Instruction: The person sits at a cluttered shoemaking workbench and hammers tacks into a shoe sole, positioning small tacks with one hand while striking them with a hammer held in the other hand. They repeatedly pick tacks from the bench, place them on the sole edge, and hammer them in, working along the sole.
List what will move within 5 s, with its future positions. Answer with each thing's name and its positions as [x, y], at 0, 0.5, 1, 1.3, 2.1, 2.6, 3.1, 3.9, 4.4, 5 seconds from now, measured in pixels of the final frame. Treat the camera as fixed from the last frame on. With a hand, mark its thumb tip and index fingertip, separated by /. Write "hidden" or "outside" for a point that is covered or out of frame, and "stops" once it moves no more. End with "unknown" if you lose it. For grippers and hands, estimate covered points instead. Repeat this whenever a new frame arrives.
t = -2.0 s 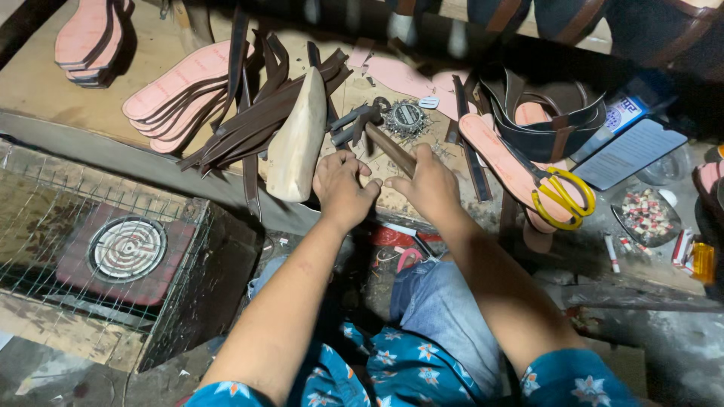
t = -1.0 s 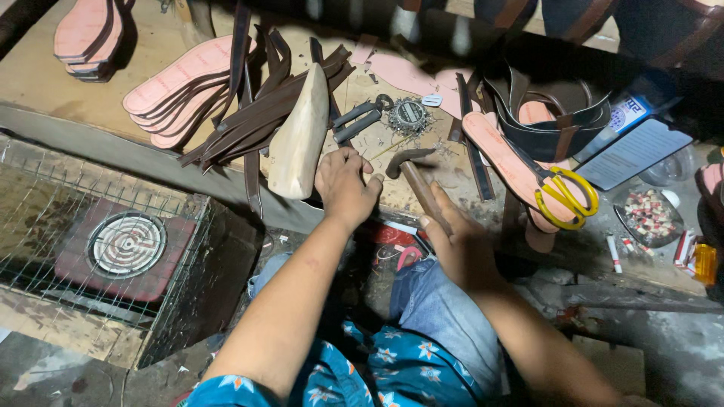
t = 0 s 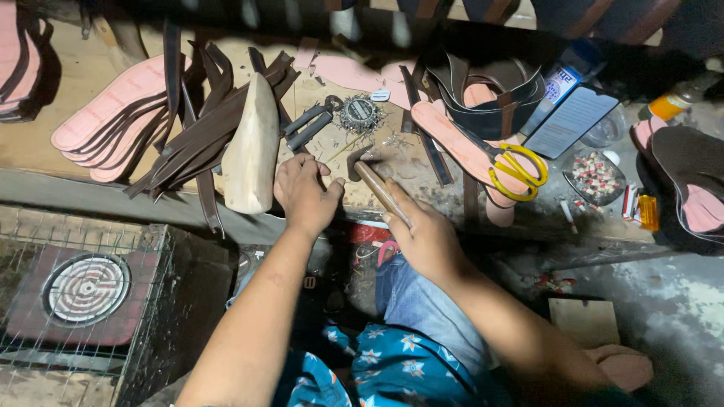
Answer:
wooden-handled cobbler's hammer: [377, 185] [374, 187] [373, 189] [393, 175] [430, 151] stops
left hand: [341, 181]/[326, 172] [340, 183]/[325, 172] [339, 183]/[325, 172] [339, 184]/[329, 171] [306, 162]/[306, 157] [321, 148]/[323, 140] [319, 130]/[317, 129] [318, 134]/[317, 131] [314, 144]/[312, 135] [319, 148]/[323, 141]
right hand: [389, 216]/[391, 179] [388, 219]/[388, 183] [387, 220]/[387, 185] [399, 200]/[402, 178] [421, 187]/[426, 179] stops

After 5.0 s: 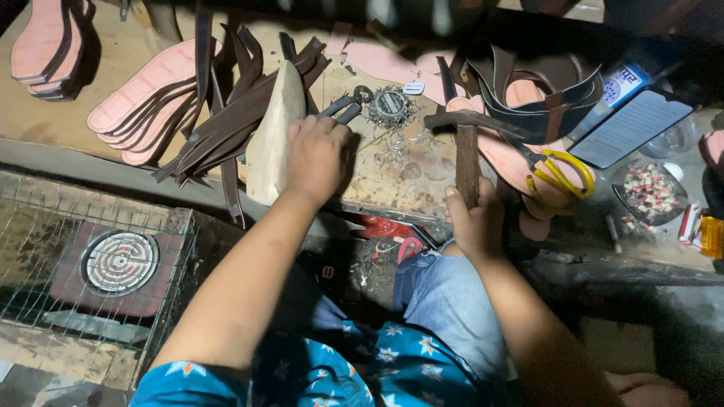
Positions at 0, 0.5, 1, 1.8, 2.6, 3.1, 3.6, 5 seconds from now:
wooden-handled cobbler's hammer: [467, 154] [469, 152] [465, 152] [458, 150] [405, 193] [404, 202] [404, 201] [441, 161]
left hand: [344, 143]/[348, 136] [359, 187]/[366, 179] [355, 182]/[346, 177] [363, 178]/[344, 172] [362, 183]/[343, 171] [362, 182]/[343, 169] [362, 183]/[342, 170] [358, 186]/[360, 182]
right hand: [451, 191]/[459, 186] [452, 190]/[460, 183] [451, 192]/[459, 183] [449, 191]/[459, 179] [413, 230]/[422, 191] [409, 237]/[416, 199] [410, 237]/[419, 200] [448, 196]/[457, 160]

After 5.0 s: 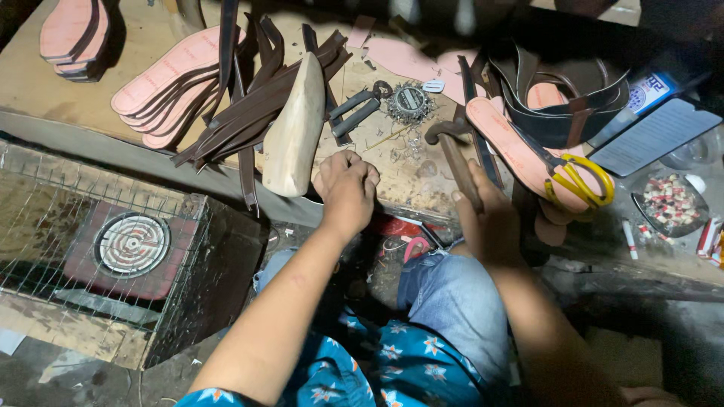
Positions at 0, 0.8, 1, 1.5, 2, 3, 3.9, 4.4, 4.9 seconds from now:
wooden-handled cobbler's hammer: [457, 162] [470, 156] [469, 155] [469, 154] [470, 154] [472, 151] [464, 155] [402, 183] [409, 178]
left hand: [371, 183]/[374, 179] [390, 162]/[396, 152] [397, 166]/[402, 155] [401, 168]/[408, 160] [398, 155]/[399, 153] [359, 181]/[363, 163] [366, 167]/[348, 146] stops
right hand: [462, 197]/[473, 161] [466, 195]/[488, 162] [465, 194]/[486, 160] [466, 192]/[486, 159] [468, 192]/[487, 159] [469, 191]/[489, 157] [465, 194]/[480, 157] [408, 219]/[418, 181] [411, 218]/[424, 178]

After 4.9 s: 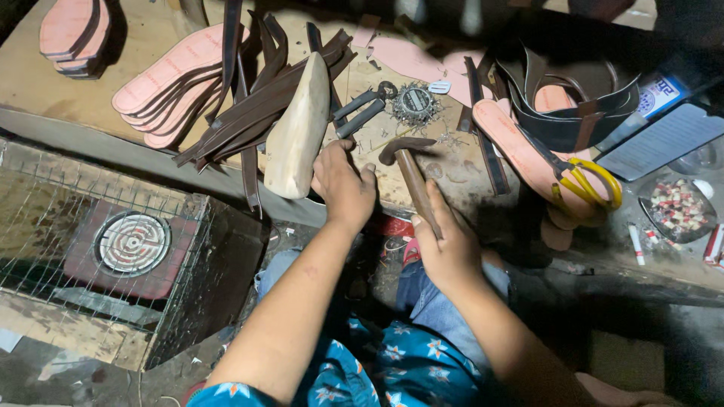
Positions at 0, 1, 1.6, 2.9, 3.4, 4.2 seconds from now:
wooden-handled cobbler's hammer: [414, 181] [412, 174] [406, 178] [457, 157] stops
left hand: [369, 169]/[348, 144] [369, 172]/[350, 145] [367, 172]/[352, 147] [369, 182]/[369, 173] [368, 178]/[365, 173] [393, 164]/[400, 153]
right hand: [416, 221]/[429, 181] [417, 217]/[425, 177] [419, 216]/[424, 176] [461, 191]/[474, 164] [460, 188]/[475, 167] [456, 187]/[473, 168]

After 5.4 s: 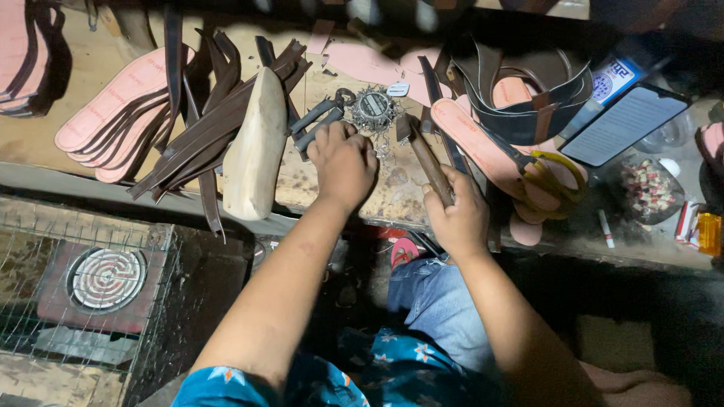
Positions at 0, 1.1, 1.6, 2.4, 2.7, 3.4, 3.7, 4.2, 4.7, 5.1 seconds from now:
wooden-handled cobbler's hammer: [427, 158] [429, 157] [429, 156] [380, 204] [391, 198] [380, 187] [365, 188] [375, 191] [371, 182] [362, 186]
left hand: [370, 154]/[367, 149] [329, 173]/[318, 167] [337, 178]/[315, 164] [337, 179]/[310, 157] stops
right hand: [427, 189]/[441, 168] [432, 188]/[444, 169] [432, 188]/[444, 168] [396, 240]/[396, 209] [404, 232]/[405, 203] [401, 223]/[397, 190] [385, 220]/[381, 183] [392, 223]/[389, 186] [390, 221]/[387, 184] [384, 219]/[378, 184]

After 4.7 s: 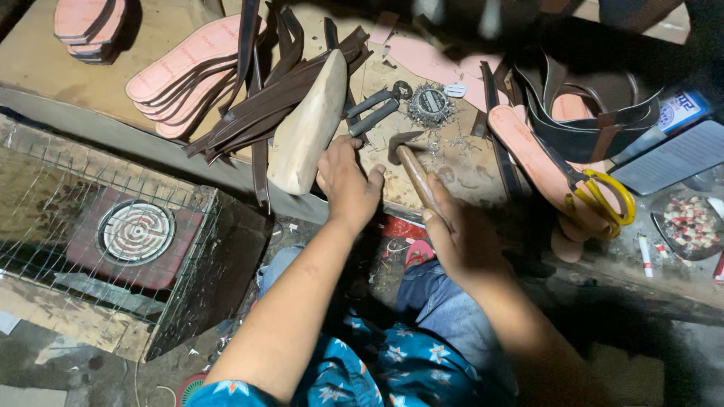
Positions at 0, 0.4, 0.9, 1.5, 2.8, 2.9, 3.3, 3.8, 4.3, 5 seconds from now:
wooden-handled cobbler's hammer: [416, 177] [407, 179] [413, 176] [459, 159] [462, 159] [462, 158] [464, 158] [463, 160] [463, 158] [470, 162]
left hand: [379, 172]/[358, 143] [379, 171]/[359, 143] [377, 172]/[360, 146] [379, 180]/[377, 177] [381, 182]/[384, 176] [375, 170]/[378, 160] [393, 153]/[398, 147] [407, 150]/[407, 140] [384, 186]/[385, 181] [383, 180]/[373, 163]
right hand: [430, 217]/[430, 181] [425, 215]/[423, 180] [434, 212]/[432, 176] [460, 194]/[478, 171] [460, 192]/[477, 172] [461, 192]/[477, 172] [461, 192]/[479, 173] [460, 192]/[478, 173] [461, 192]/[478, 173] [467, 196]/[477, 172]

